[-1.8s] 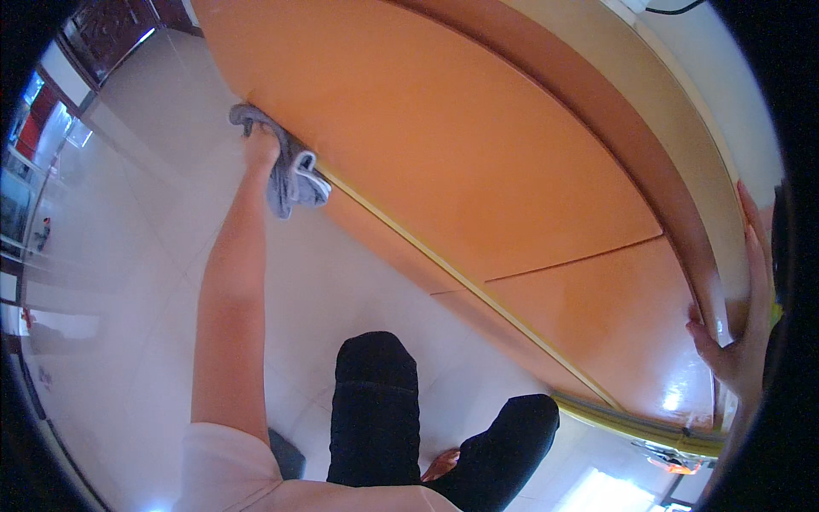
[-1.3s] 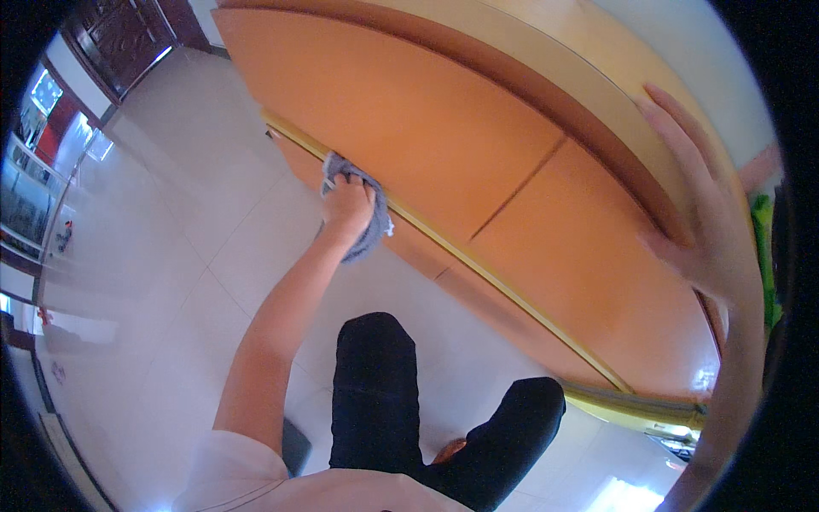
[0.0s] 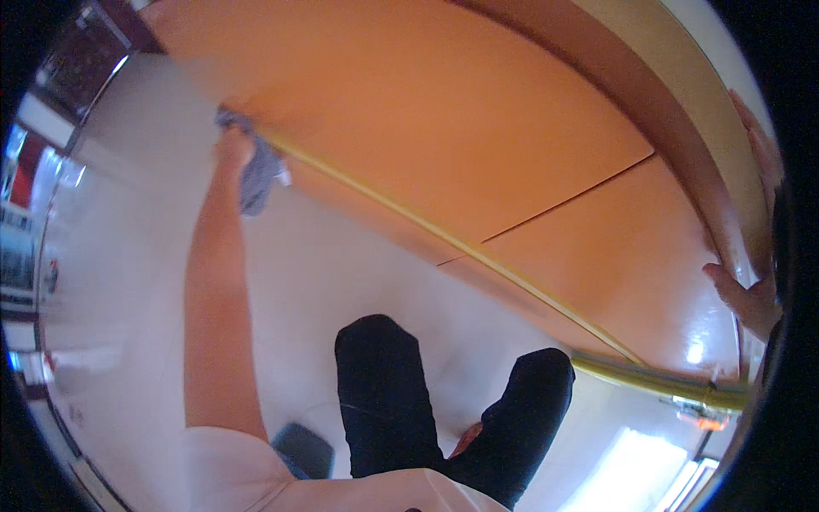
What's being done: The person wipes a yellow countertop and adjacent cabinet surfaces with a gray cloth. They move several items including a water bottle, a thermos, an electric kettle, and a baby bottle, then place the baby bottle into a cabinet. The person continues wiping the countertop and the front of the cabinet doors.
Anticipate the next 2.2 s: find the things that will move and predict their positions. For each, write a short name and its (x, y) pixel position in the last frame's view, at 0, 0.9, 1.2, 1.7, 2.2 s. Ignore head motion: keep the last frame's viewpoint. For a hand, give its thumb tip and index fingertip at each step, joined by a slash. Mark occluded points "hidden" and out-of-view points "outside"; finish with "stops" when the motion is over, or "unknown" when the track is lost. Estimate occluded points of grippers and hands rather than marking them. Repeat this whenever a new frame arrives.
gray cloth: (253, 156) (226, 159) (281, 155) (236, 139) (594, 279)
left hand: (250, 132)/(239, 128) (231, 114)/(223, 113) (287, 94)/(278, 90) (276, 66)/(268, 68) (620, 307)/(606, 274)

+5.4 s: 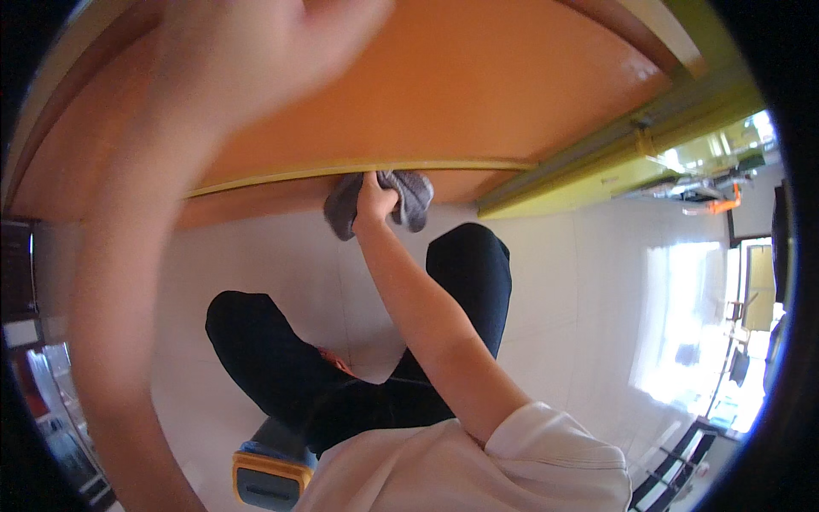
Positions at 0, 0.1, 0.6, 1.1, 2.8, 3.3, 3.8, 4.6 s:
gray cloth: (384, 200) (369, 191) (348, 192) (343, 195) (127, 222) (194, 215) (167, 211) (354, 190)
right hand: (364, 160)/(382, 178) (365, 161)/(369, 176) (367, 175)/(356, 183) (374, 199)/(368, 176) unknown

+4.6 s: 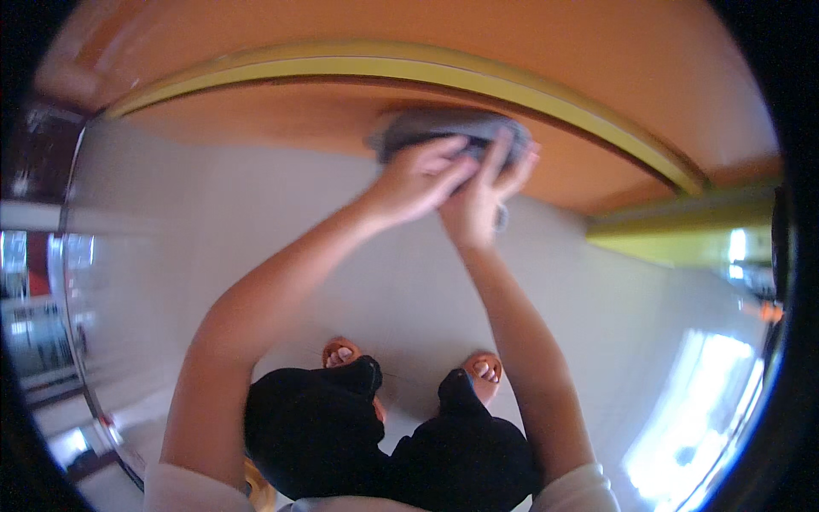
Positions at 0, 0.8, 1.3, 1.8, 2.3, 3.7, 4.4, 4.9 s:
gray cloth: (454, 141) (451, 141) (563, 202) (568, 185) (459, 160) (464, 159) (466, 184) (534, 191)
left hand: (474, 169)/(467, 144) (385, 226)/(394, 218) (400, 208)/(404, 211) (385, 225)/(392, 226) (398, 236)/(401, 240) (393, 241)/(398, 244) stops
right hand: (440, 171)/(508, 133) (420, 152)/(512, 131) (584, 205)/(591, 210) (607, 194)/(597, 179) (443, 179)/(461, 140) (442, 174)/(463, 128) (482, 180)/(503, 183) (547, 186)/(565, 184)

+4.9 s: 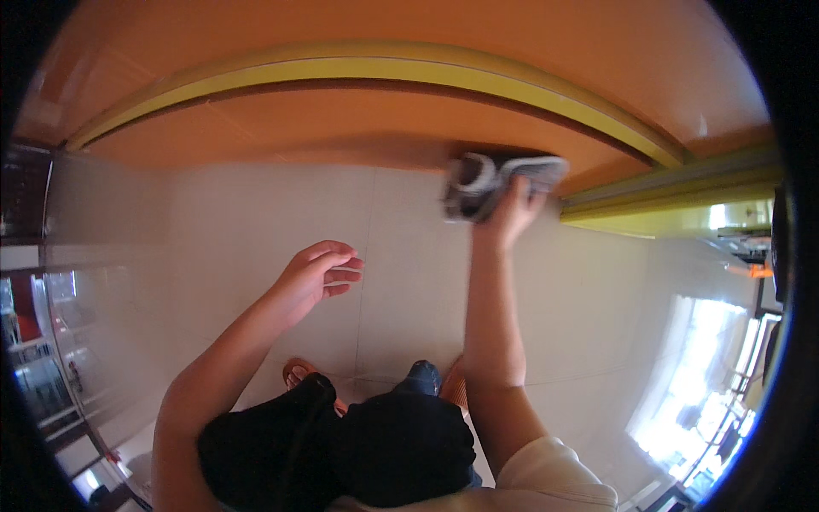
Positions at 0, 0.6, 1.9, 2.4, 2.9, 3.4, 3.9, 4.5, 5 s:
gray cloth: (499, 182) (319, 128) (139, 140) (135, 163) (241, 167) (280, 158) (236, 152) (227, 149) (366, 176)
left hand: (344, 253)/(351, 253) (345, 144)/(336, 135) (129, 128)/(124, 139) (113, 153)/(124, 150) (237, 148)/(252, 148) (248, 131)/(280, 126) (220, 136)/(228, 136) (197, 127)/(212, 124) (327, 144)/(364, 142)
right hand: (512, 175)/(532, 171) (346, 192)/(348, 134) (425, 106)/(367, 109) (413, 109)/(378, 109) (423, 105)/(376, 97) (401, 109)/(358, 103) (394, 119)/(327, 110) (394, 118)/(329, 108) (395, 122)/(313, 112)

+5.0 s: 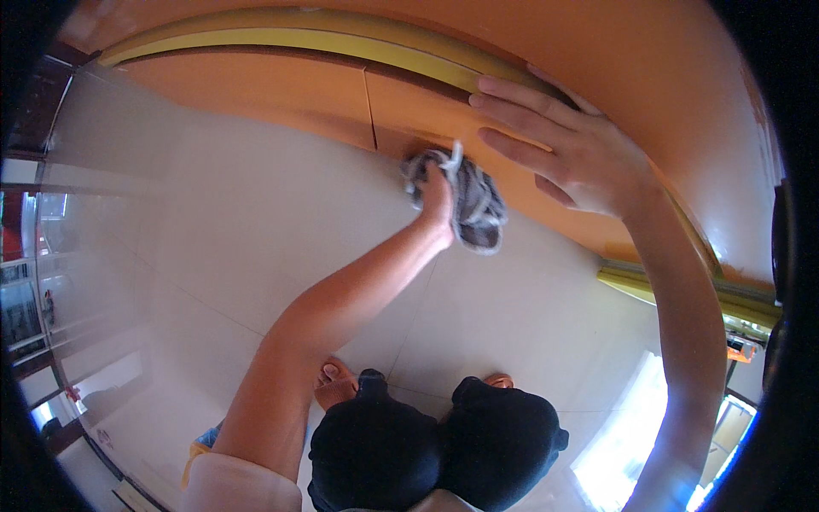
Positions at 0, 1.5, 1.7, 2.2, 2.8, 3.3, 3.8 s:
gray cloth: (458, 195) (235, 88) (257, 92) (430, 128) (426, 104) (514, 166) (646, 295)
left hand: (427, 149)/(465, 160) (202, 59)/(222, 53) (238, 68)/(233, 77) (426, 81)/(418, 82) (370, 69)/(416, 95) (259, 163)/(289, 163) (555, 211)/(565, 190)
right hand: (541, 175)/(486, 139) (524, 165)/(467, 141) (523, 161)/(464, 138) (472, 189)/(456, 115) (402, 162)/(364, 138) (554, 187)/(549, 187) (636, 317)/(663, 317)

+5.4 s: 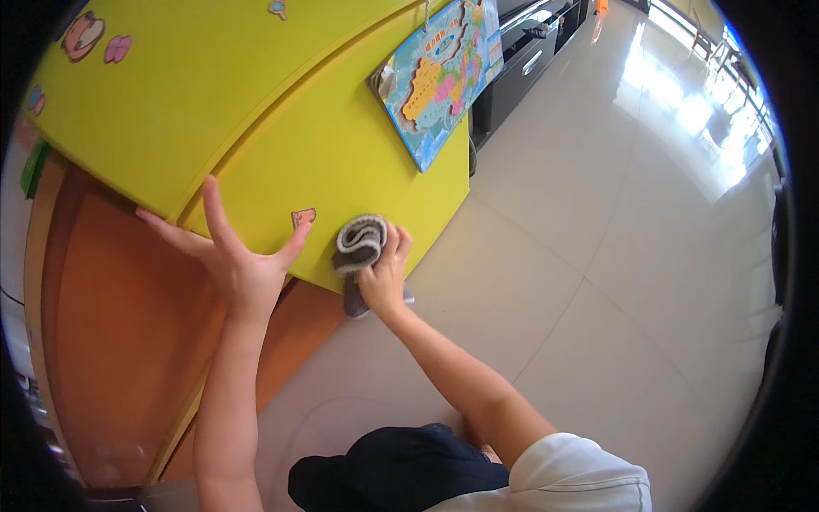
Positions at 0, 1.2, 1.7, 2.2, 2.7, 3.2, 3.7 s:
gray cloth: (363, 260) (464, 176) (454, 171) (411, 227) (380, 297) (401, 299) (401, 299)
colorful map puzzle board: (438, 77) (438, 77) (438, 77) (438, 77) (438, 77) (417, 95) (459, 68)
left hand: (297, 219)/(205, 171) (284, 217)/(225, 162) (276, 218)/(225, 166) (293, 209)/(245, 152) (279, 226)/(209, 180) (297, 224)/(232, 180) (296, 222)/(237, 179)
right hand: (354, 254)/(376, 216) (454, 136)/(458, 132) (447, 134)/(466, 130) (380, 240)/(409, 208) (382, 287)/(391, 263) (415, 4)/(429, 1) outside

